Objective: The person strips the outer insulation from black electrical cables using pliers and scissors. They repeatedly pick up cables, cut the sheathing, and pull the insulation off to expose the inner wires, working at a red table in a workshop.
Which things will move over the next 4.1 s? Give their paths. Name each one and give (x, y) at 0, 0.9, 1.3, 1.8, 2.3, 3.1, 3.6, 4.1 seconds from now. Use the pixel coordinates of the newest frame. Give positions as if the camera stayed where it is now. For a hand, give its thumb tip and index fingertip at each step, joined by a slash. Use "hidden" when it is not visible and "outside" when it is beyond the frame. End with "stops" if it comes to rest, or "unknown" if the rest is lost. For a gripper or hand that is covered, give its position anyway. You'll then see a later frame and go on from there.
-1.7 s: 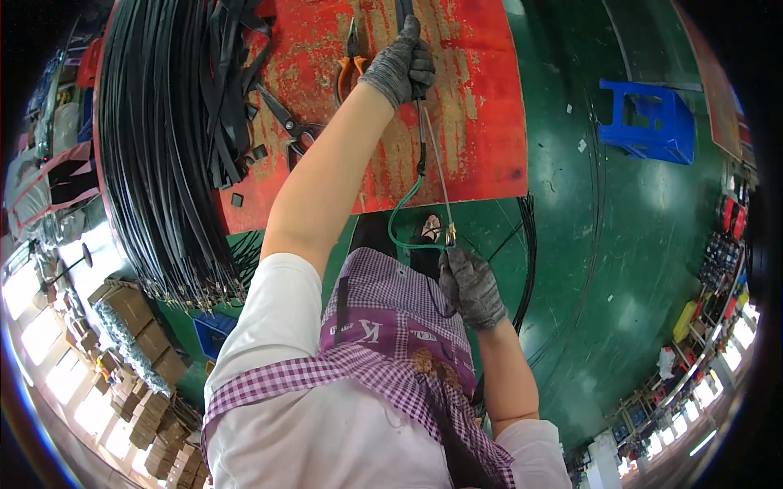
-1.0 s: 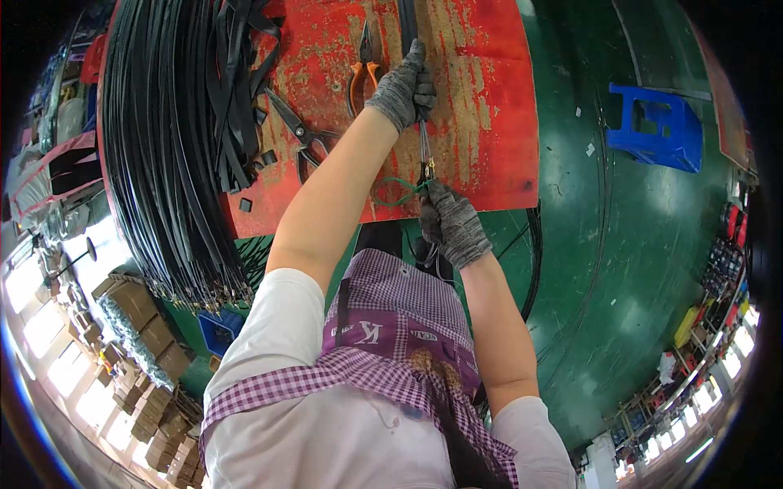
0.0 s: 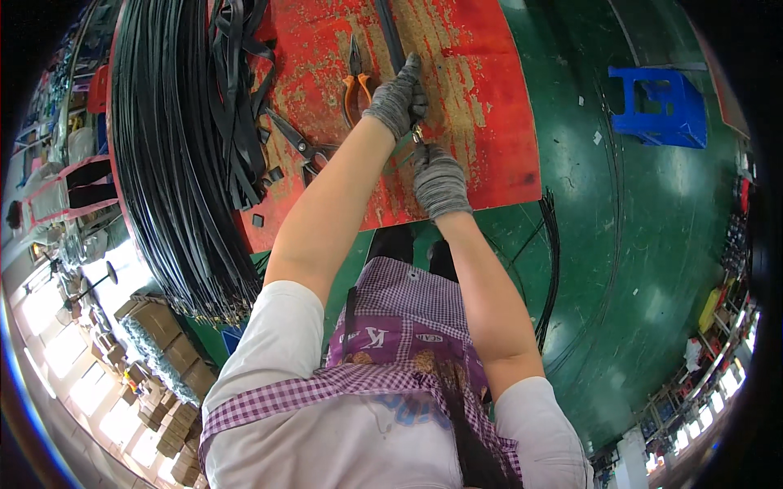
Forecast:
flat black cable sleeve: (391, 37) outside outside outside (381, 1) (381, 11) (393, 10) (385, 4)
bunch of thin cables with brass fittings: (420, 137) (418, 138) (412, 103) (403, 88) (423, 188) (430, 148) (438, 156) (435, 166)
left hand: (414, 58)/(411, 79) (398, 9)/(411, 23) (399, 9)/(400, 27) (394, 15)/(397, 37) (413, 29)/(420, 54) (407, 28)/(412, 49) (398, 31)/(422, 47) (407, 39)/(426, 57)
right hand: (419, 148)/(423, 159) (429, 154)/(418, 176) (414, 117)/(412, 133) (401, 94)/(412, 108) (412, 76)/(405, 92) (408, 144)/(420, 137) (427, 148)/(421, 154) (426, 125)/(421, 142)

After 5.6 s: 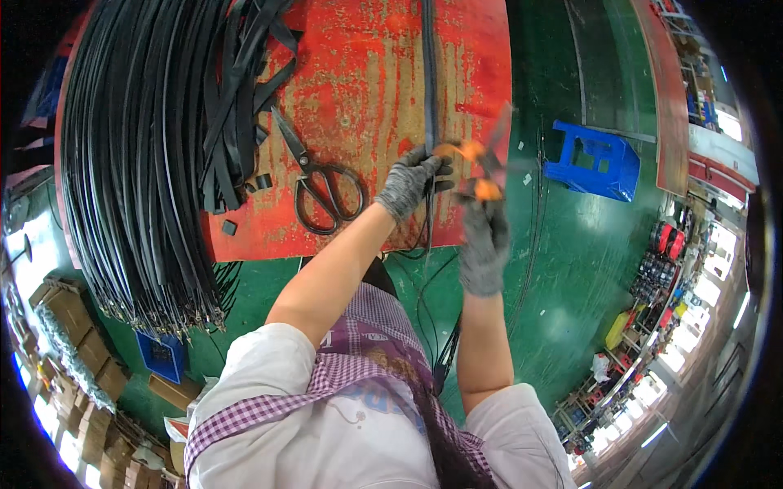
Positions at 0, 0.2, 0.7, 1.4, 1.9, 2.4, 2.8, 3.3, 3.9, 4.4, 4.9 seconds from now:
orange-handled needle-nose pliers: (486, 165) (505, 226) (448, 213) (443, 197) (426, 254) (429, 243) (430, 223) stops
flat black cable sleeve: (431, 83) (431, 91) (433, 101) (436, 100) (421, 145) (430, 161) (436, 169) (433, 182) (435, 176) (428, 194) (429, 199)
bunch of thin cables with brass fittings: (427, 220) (429, 223) (427, 208) (427, 230) (408, 260) (405, 254) (404, 232) (412, 259) stops
left hand: (431, 156)/(439, 148) (435, 165)/(440, 149) (433, 169)/(435, 157) (432, 177)/(432, 161) (401, 274)/(395, 255) (392, 278)/(385, 255) (408, 257)/(392, 241) (411, 306)/(408, 305) (409, 305)/(403, 305) (410, 310)/(406, 311) (405, 312)/(402, 311)
right hand: (464, 204)/(477, 181) (494, 266)/(492, 236) (459, 230)/(434, 220) (441, 214)/(436, 209) (417, 268)/(417, 257) (417, 255)/(417, 255) (419, 239)/(417, 236) (421, 241)/(423, 244) stops

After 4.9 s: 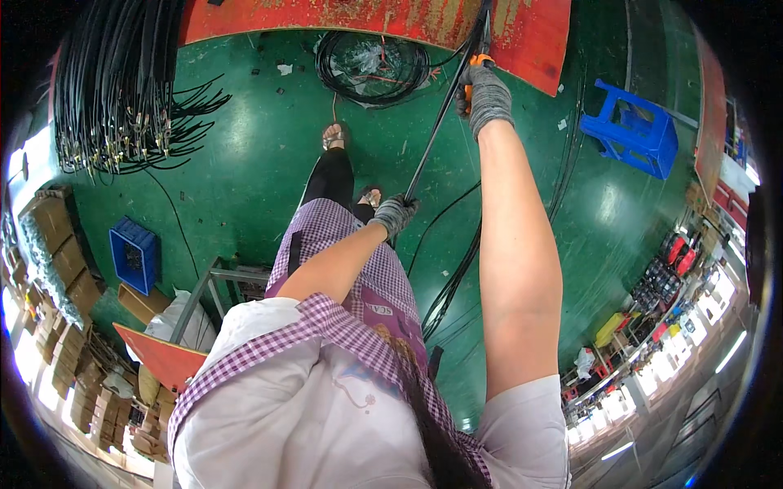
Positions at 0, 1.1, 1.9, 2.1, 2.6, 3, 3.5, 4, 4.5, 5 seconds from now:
orange-handled needle-nose pliers: (481, 57) (488, 62) (488, 61) (488, 59) (488, 61) (488, 63) (490, 63) (485, 64) (480, 70) (570, 37)
flat black cable sleeve: (483, 15) (494, 11) (494, 6) (492, 4) (494, 0) outside outside outside hidden hidden
bunch of thin cables with brass fittings: (431, 141) (436, 137) (435, 138) (434, 138) (431, 117) (432, 130) (432, 128) (449, 76) (444, 39) (461, 8)
left hand: (414, 209)/(411, 209) (415, 191)/(413, 188) (413, 199)/(410, 199) (403, 196)/(399, 192) (410, 169)/(403, 165) (421, 204)/(417, 202) (408, 203)/(406, 198) (435, 142)/(431, 137) (424, 122)/(417, 114) outside
right hand: (463, 70)/(464, 77) (469, 77)/(473, 79) (469, 76)/(474, 77) (468, 78)/(473, 77) (473, 77)/(477, 77) (474, 80)/(476, 79) (473, 81)/(473, 78) (475, 73)/(470, 79) (469, 86)/(464, 83) (578, 70)/(529, 32)

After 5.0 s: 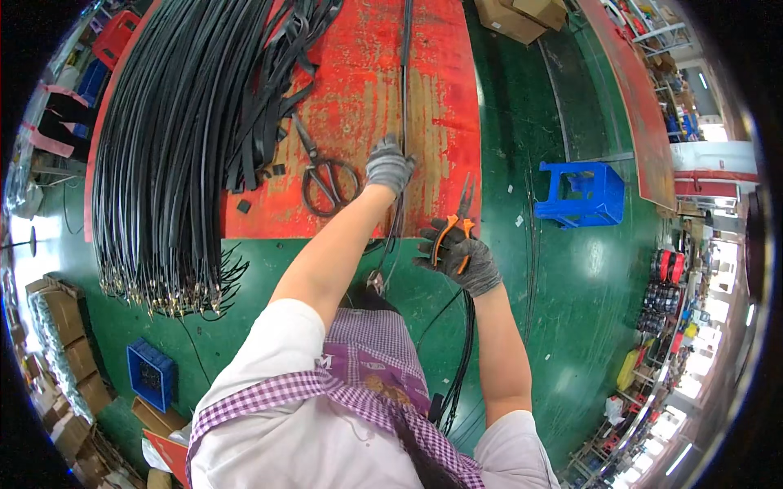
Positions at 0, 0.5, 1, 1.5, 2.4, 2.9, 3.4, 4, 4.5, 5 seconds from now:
orange-handled needle-nose pliers: (460, 219) (455, 153) (458, 199) (453, 185) (425, 249) (431, 239) (430, 228) stops
flat black cable sleeve: (407, 34) (416, 65) (437, 94) (440, 92) (431, 151) (435, 162) (427, 186) stops
bunch of thin cables with brass fittings: (398, 202) (410, 186) (436, 194) (435, 203) (408, 247) (394, 256) (394, 248) (413, 266) (404, 270) (403, 267)
left hand: (407, 155)/(389, 139) (418, 121)/(419, 119) (443, 167)/(443, 154) (447, 174)/(442, 156) (398, 271)/(388, 258) (365, 273)/(364, 258) (379, 288)/(355, 271) (425, 289)/(416, 292) (403, 295)/(395, 296) (401, 294)/(395, 296)
right hand: (464, 246)/(436, 223) (474, 173)/(439, 164) (478, 212)/(451, 212) (462, 200)/(449, 198) (419, 262)/(419, 260) (422, 246)/(420, 248) (423, 238)/(420, 245) (424, 248)/(425, 246) stops

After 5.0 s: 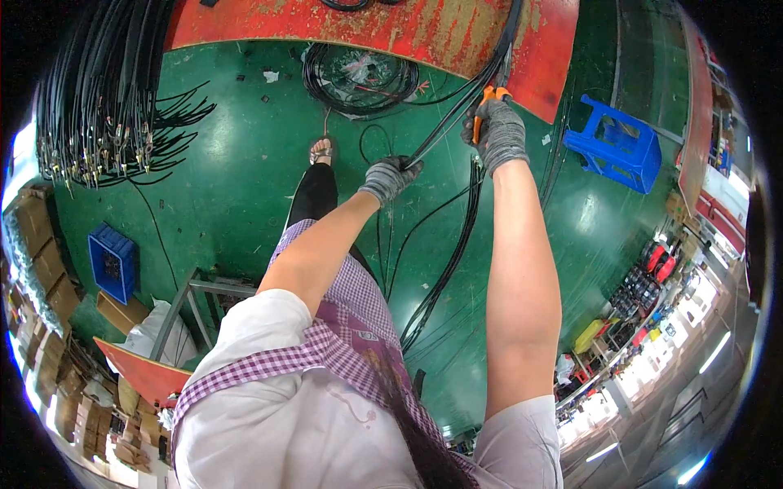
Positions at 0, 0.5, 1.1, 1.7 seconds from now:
flat black cable sleeve: (511, 24) (515, 2) outside outside
bunch of thin cables with brass fittings: (443, 127) (448, 147) (445, 137) (479, 184)
left hand: (421, 170)/(408, 170) (403, 226)/(420, 218) (424, 177)/(409, 178) (432, 248)/(429, 244)
right hand: (480, 107)/(479, 106) (475, 108)/(472, 110) (481, 105)/(474, 110) (472, 101)/(462, 111)

